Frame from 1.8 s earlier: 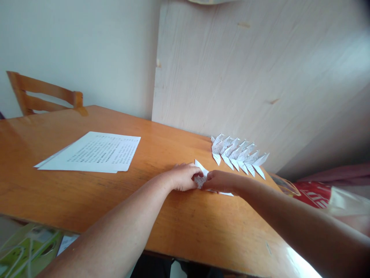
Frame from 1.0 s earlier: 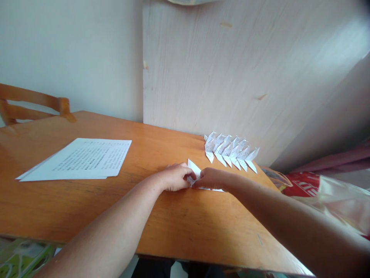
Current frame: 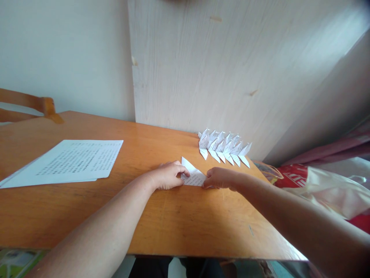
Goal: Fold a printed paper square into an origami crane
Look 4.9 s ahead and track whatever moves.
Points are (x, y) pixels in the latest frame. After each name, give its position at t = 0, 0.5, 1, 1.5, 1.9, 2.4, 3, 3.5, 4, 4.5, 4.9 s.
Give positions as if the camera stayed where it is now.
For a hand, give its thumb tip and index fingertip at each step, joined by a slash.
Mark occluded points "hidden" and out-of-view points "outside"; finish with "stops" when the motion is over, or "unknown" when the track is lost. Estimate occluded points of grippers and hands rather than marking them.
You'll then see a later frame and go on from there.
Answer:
printed paper square: (193, 175) (194, 176) (195, 176) (195, 177) (193, 175) (192, 175) (194, 171) (194, 161) (196, 168) (196, 174) (198, 173)
left hand: (181, 183)/(190, 178) (181, 182)/(189, 178) (181, 182)/(188, 177) (184, 183)/(187, 176) (187, 185)/(187, 173) (186, 184)/(187, 172) (187, 177)/(184, 159) (185, 165)/(181, 152) (183, 161)/(183, 156) (184, 164)/(185, 158) (186, 164)/(186, 157)
right hand: (205, 188)/(209, 187) (215, 189)/(218, 188) (223, 190)/(224, 189) (220, 174)/(221, 176) (204, 174)/(206, 176) (205, 175)/(203, 175) (206, 169)/(204, 170) (208, 169)/(206, 170) (214, 160)/(208, 166) (211, 165)/(205, 170) (207, 168)/(206, 171)

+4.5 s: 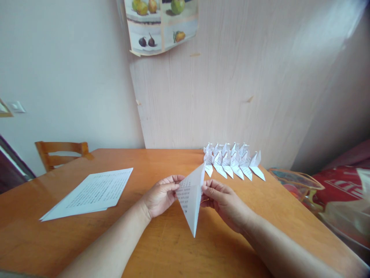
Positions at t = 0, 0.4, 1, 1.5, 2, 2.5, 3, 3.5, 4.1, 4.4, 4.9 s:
printed paper square: (192, 196) (195, 195) (197, 184) (200, 184) (201, 186) (194, 182) (193, 185) (191, 188) (188, 193) (191, 206) (196, 217)
left hand: (181, 186)/(183, 180) (183, 186)/(183, 179) (187, 185)/(186, 171) (190, 190)/(190, 175) (190, 188)/(192, 184) (183, 180)/(187, 181) (182, 179)/(185, 182) (181, 177)/(182, 178) (178, 175)/(180, 181) (185, 181)/(185, 187) (187, 193)/(188, 182)
right hand: (204, 186)/(201, 191) (203, 189)/(204, 192) (203, 190)/(202, 194) (207, 185)/(205, 187) (218, 177)/(213, 176) (213, 175)/(211, 170) (207, 184)/(210, 189) (202, 194)/(204, 198) (197, 200)/(199, 200) (203, 185)/(203, 193) (208, 202)/(213, 208)

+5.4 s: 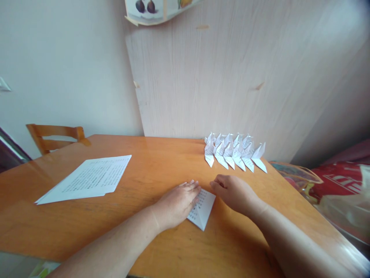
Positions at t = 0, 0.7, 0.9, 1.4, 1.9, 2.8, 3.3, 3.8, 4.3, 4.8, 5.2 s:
printed paper square: (201, 207) (199, 211) (200, 211) (199, 208) (199, 205) (195, 204) (194, 207) (192, 208) (191, 208) (191, 209) (194, 208)
left hand: (200, 199)/(202, 188) (201, 205)/(202, 189) (201, 207)/(201, 188) (204, 215)/(203, 189) (206, 225)/(201, 187) (196, 211)/(191, 176) (185, 196)/(193, 186) (184, 197)/(192, 187) (184, 198)/(192, 186) (183, 196)/(194, 184) (181, 196)/(196, 187)
right hand: (214, 183)/(220, 193) (197, 247)/(200, 194) (197, 249)/(200, 194) (200, 245)/(199, 196) (209, 233)/(211, 216) (205, 215)/(198, 207) (205, 217)/(197, 204) (199, 203)/(193, 201) (193, 217)/(188, 192) (198, 226)/(194, 192) (210, 227)/(203, 211)

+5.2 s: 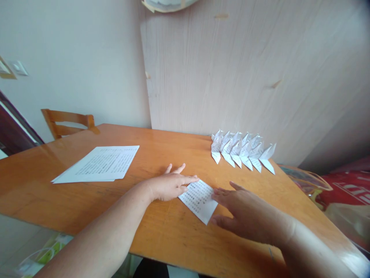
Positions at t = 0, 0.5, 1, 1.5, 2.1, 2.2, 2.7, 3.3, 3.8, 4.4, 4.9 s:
printed paper square: (199, 201) (200, 199) (200, 199) (200, 200) (206, 185) (204, 181) (202, 179) (201, 189) stops
left hand: (187, 188)/(202, 181) (187, 188)/(201, 184) (188, 191)/(196, 177) (188, 190)/(196, 179) (205, 208)/(209, 182) (198, 196)/(206, 182) (184, 184)/(196, 185) (192, 202)/(197, 191) (200, 206)/(198, 191) (199, 201)/(199, 191) (199, 205)/(200, 189)
right hand: (215, 219)/(208, 205) (218, 189)/(211, 185) (213, 186)/(209, 178) (215, 187)/(209, 171) (220, 179)/(219, 164) (219, 179)/(217, 165) (218, 181)/(211, 171) (214, 197)/(206, 196) (213, 197)/(207, 196) (213, 199)/(207, 199) (211, 200)/(205, 198)

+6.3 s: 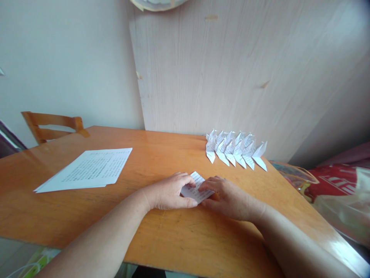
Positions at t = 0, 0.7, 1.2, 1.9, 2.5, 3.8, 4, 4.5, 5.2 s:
left hand: (196, 205)/(197, 191) (196, 211)/(196, 191) (194, 196)/(196, 197) (175, 192)/(183, 193) (176, 193)/(181, 194) (175, 189)/(176, 196) (175, 188)/(176, 196) (182, 193)/(177, 195) (182, 192)/(176, 194)
right hand: (204, 201)/(198, 196) (204, 199)/(199, 198) (203, 200)/(199, 198) (202, 206)/(205, 209) (204, 200)/(208, 208) (205, 193)/(209, 199) stops

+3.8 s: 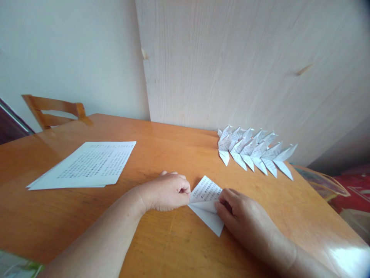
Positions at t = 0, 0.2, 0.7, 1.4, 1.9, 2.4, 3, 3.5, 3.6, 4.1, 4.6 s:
left hand: (184, 197)/(186, 205) (185, 196)/(185, 205) (193, 202)/(186, 204) (192, 201)/(185, 202) (191, 200)/(186, 202) (192, 201)/(185, 202) (190, 200)/(184, 203) (189, 191)/(186, 205) (189, 191)/(186, 204) (191, 194)/(183, 204) (193, 199)/(183, 202)
right hand: (219, 203)/(225, 211) (220, 204)/(224, 211) (221, 203)/(224, 211) (221, 203)/(224, 211) (222, 204)/(224, 211) (224, 205)/(224, 206) (237, 235)/(215, 207) (229, 238)/(213, 208) (228, 239)/(212, 207) (225, 240)/(221, 222) (230, 239)/(214, 207)

